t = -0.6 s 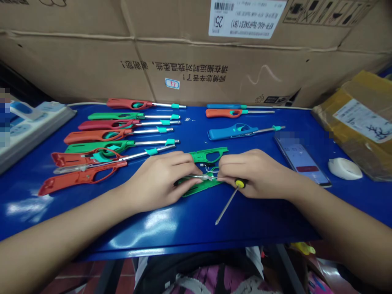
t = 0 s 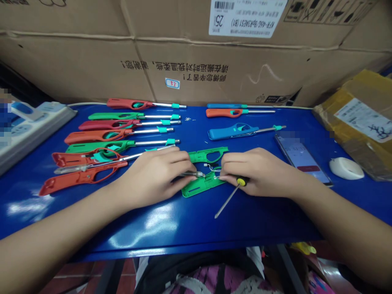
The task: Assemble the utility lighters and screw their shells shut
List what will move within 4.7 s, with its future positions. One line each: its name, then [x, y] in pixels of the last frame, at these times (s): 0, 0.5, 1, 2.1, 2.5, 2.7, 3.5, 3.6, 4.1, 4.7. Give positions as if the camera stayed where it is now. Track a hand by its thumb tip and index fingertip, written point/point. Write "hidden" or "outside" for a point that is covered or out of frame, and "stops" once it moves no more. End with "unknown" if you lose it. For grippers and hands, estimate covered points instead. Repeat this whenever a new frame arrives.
black and yellow screwdriver: [241, 182] [254, 169] [246, 164] [232, 146] [247, 150] stops
green lighter shell half: [205, 185] [206, 180] [203, 181] [203, 183] [203, 183] [202, 180] [201, 179] [201, 179] [200, 178] [199, 176]
metal nozzle tube with wires: [219, 177] [244, 171] [245, 177] [245, 177] [247, 179] [237, 174] [249, 170] [249, 170] [234, 176] [244, 172]
left hand: [194, 176]/[193, 174] [198, 185]/[195, 175] [188, 188]/[189, 179] [195, 177]/[196, 166] [197, 182]/[201, 160] [197, 186]/[200, 158] [193, 186]/[189, 177] stops
right hand: [226, 177]/[229, 182] [249, 173]/[249, 173] [244, 173]/[247, 171] [238, 161]/[235, 160] [232, 182]/[233, 179] [235, 176]/[236, 179] [242, 176]/[238, 172] [244, 174]/[242, 175] [245, 176]/[246, 180] [238, 177]/[236, 175]

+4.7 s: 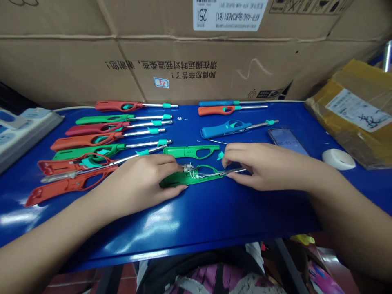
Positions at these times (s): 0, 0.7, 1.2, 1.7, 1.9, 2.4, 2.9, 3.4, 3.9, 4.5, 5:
metal nozzle tube with wires: [238, 170] [221, 173] [221, 174] [214, 175] [209, 176] [237, 169] [238, 169] [236, 170] [231, 172] [224, 176] [222, 177]
left hand: [184, 186]/[183, 175] [189, 175]/[192, 172] [193, 172]/[193, 169] [193, 171]/[192, 169] [193, 171]/[192, 168] [193, 171]/[192, 168] [194, 172]/[192, 170] [192, 175]/[192, 173] [191, 177]/[193, 174] [189, 177]/[192, 176] [190, 178]/[192, 177]
right hand: [231, 175]/[229, 173] [215, 178]/[213, 178] [215, 182]/[213, 178] [215, 186]/[208, 179] [212, 187]/[207, 183] [212, 184]/[207, 181] [213, 181]/[212, 181] [226, 174]/[222, 173] [226, 172]/[232, 177] [217, 184]/[211, 185] [215, 186]/[206, 183]

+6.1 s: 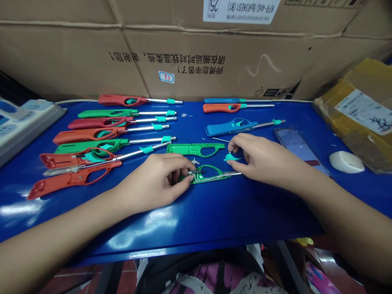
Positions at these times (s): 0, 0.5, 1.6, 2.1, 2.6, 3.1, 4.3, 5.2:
teal plastic trigger: [231, 158] [221, 160] [210, 171] [208, 173] [204, 174] [205, 173] [203, 177] [209, 176]
left hand: [190, 177]/[197, 174] [190, 175]/[193, 173] [191, 174]/[192, 176] [191, 174]/[192, 175] [192, 174]/[193, 177] [192, 174]/[193, 176] [192, 193]/[193, 180] [194, 185]/[207, 172]
right hand: [231, 161]/[233, 154] [232, 162]/[233, 164] [223, 172]/[225, 177] [220, 174]/[223, 179] [217, 177]/[220, 180] [217, 174]/[220, 178] [217, 181]/[217, 183] [216, 178]/[222, 182]

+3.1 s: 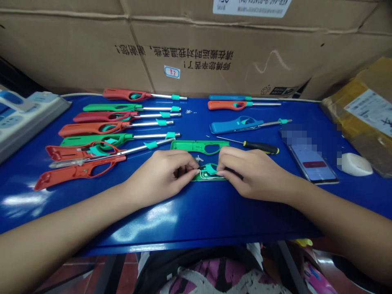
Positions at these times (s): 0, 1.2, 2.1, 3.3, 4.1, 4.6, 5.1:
metal nozzle tube with wires: hidden hidden hidden [236, 171] hidden hidden [250, 178]
left hand: [197, 171]/[197, 173] [196, 190]/[197, 177] [198, 182]/[211, 169] [189, 183]/[211, 177] [189, 184]/[211, 178] [191, 184]/[212, 178] [195, 182]/[210, 177]
right hand: [221, 171]/[224, 176] [221, 179]/[221, 181] [221, 176]/[225, 180] [231, 177]/[229, 178] [238, 186]/[238, 192] [229, 181]/[223, 179] [229, 183]/[222, 184]

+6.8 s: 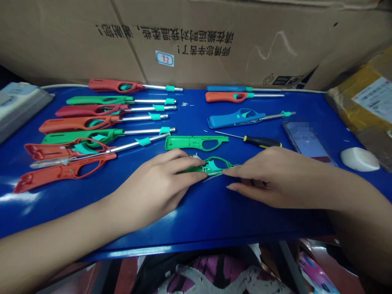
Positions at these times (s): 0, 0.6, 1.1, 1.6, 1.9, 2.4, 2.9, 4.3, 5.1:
green lighter shell half: [198, 170] [203, 171] [196, 172] [197, 171] [207, 172] stops
clear lighter fuel tank: [195, 156] [186, 158] [179, 160] [182, 157] [188, 170] stops
left hand: [192, 180]/[209, 177] [196, 181]/[209, 173] [187, 161]/[187, 157] [190, 161]/[191, 157] [199, 175]/[204, 170] [200, 175]/[205, 171] [199, 177]/[205, 173] [201, 177]/[207, 174] [203, 177]/[207, 174]
right hand: [233, 186]/[233, 187] [231, 179]/[226, 179] [223, 176]/[218, 175] [222, 175]/[221, 175] [222, 168]/[226, 170] [218, 170]/[220, 173] [218, 169]/[219, 174] [217, 170]/[219, 175] [215, 171]/[217, 175]

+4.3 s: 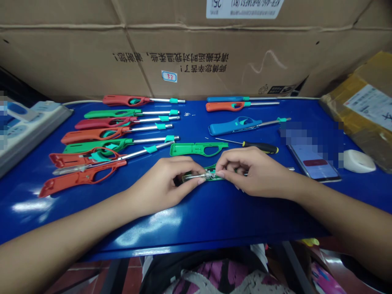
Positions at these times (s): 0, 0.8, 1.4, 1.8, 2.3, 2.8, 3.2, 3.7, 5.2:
clear lighter fuel tank: [194, 176] [193, 176] [193, 173] [192, 170] [192, 170] [192, 168] [193, 170] [193, 168] [189, 173]
left hand: [204, 180]/[209, 177] [205, 180]/[209, 177] [204, 177]/[208, 174] [204, 173]/[206, 171] [205, 173]/[208, 170] [204, 171]/[206, 169] [205, 173]/[209, 171] [206, 172]/[207, 171] [196, 174]/[203, 174]
right hand: [218, 174]/[220, 178] [216, 174]/[218, 178] [218, 171]/[218, 175] [219, 169]/[216, 175] [219, 169]/[217, 174] [218, 170]/[216, 174] [218, 172]/[216, 176] [217, 172]/[216, 175] [219, 171]/[212, 169]

